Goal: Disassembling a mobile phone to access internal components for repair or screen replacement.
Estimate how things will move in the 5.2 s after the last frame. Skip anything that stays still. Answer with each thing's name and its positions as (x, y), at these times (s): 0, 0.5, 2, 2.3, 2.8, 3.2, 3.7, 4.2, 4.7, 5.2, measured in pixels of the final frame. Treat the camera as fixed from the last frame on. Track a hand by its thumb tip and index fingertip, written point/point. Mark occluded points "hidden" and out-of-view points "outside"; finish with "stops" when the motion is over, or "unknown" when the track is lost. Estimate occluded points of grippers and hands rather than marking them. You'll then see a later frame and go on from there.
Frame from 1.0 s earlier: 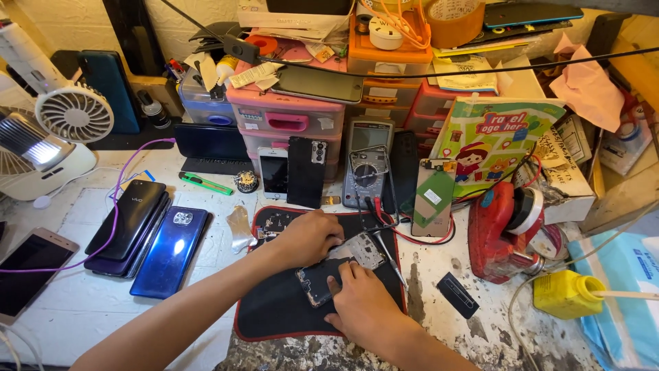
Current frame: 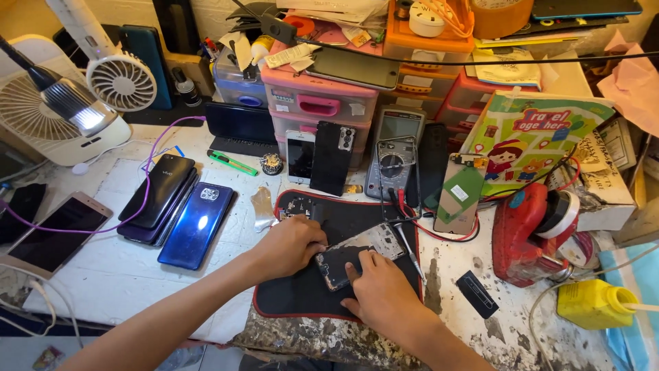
thin metal tweezers: hidden hidden (316, 227) (306, 222) (296, 238) (301, 238) (312, 246) (310, 243) (271, 192) (284, 203)
left hand: (321, 246)/(323, 250) (318, 243)/(321, 250) (334, 229)/(338, 229) (320, 224)/(322, 224) (311, 247)/(315, 247) (316, 247)/(318, 245) (325, 255)/(328, 254) (322, 250)/(324, 250) (288, 189)/(285, 198) (296, 204)/(294, 212)
right hand: (344, 303)/(350, 266) (344, 302)/(350, 265) (353, 277)/(352, 273) (344, 243)/(342, 240) (337, 235)/(342, 240) (355, 223)/(355, 227) (355, 230)/(359, 233) (383, 206)/(381, 223) (223, 333)/(233, 327) (306, 303)/(283, 265)

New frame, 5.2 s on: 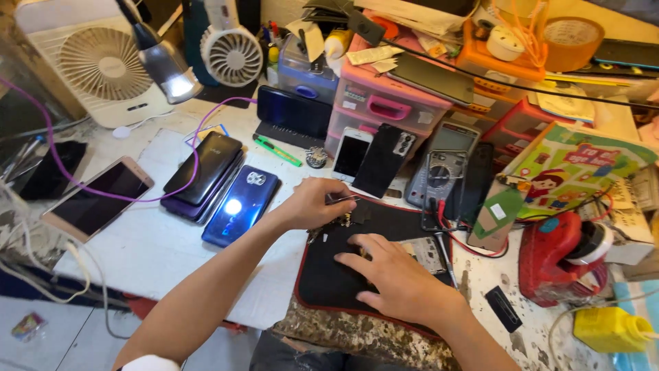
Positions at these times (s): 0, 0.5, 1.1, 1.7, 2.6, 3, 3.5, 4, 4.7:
opened phone chassis: (405, 259) (404, 265) (399, 274) (399, 278) (411, 271) stops
thin metal tweezers: (341, 199) (338, 196) (341, 201) (342, 203) (363, 242) (368, 242) hidden hidden hidden
left hand: (354, 202)/(348, 210) (351, 198)/(354, 202) (354, 204)/(354, 209) (355, 206)/(350, 214) (369, 246)/(366, 244) (371, 243)/(362, 245) (368, 243)/(360, 247) (368, 239)/(360, 245) (369, 242)/(354, 246)
right hand: (358, 299)/(337, 260) (402, 289)/(380, 245) (383, 250)/(422, 228) (412, 290)/(380, 270) (382, 280)/(392, 237) (386, 278)/(394, 242) (386, 278)/(394, 242) (385, 278)/(393, 241) (382, 281)/(391, 238)

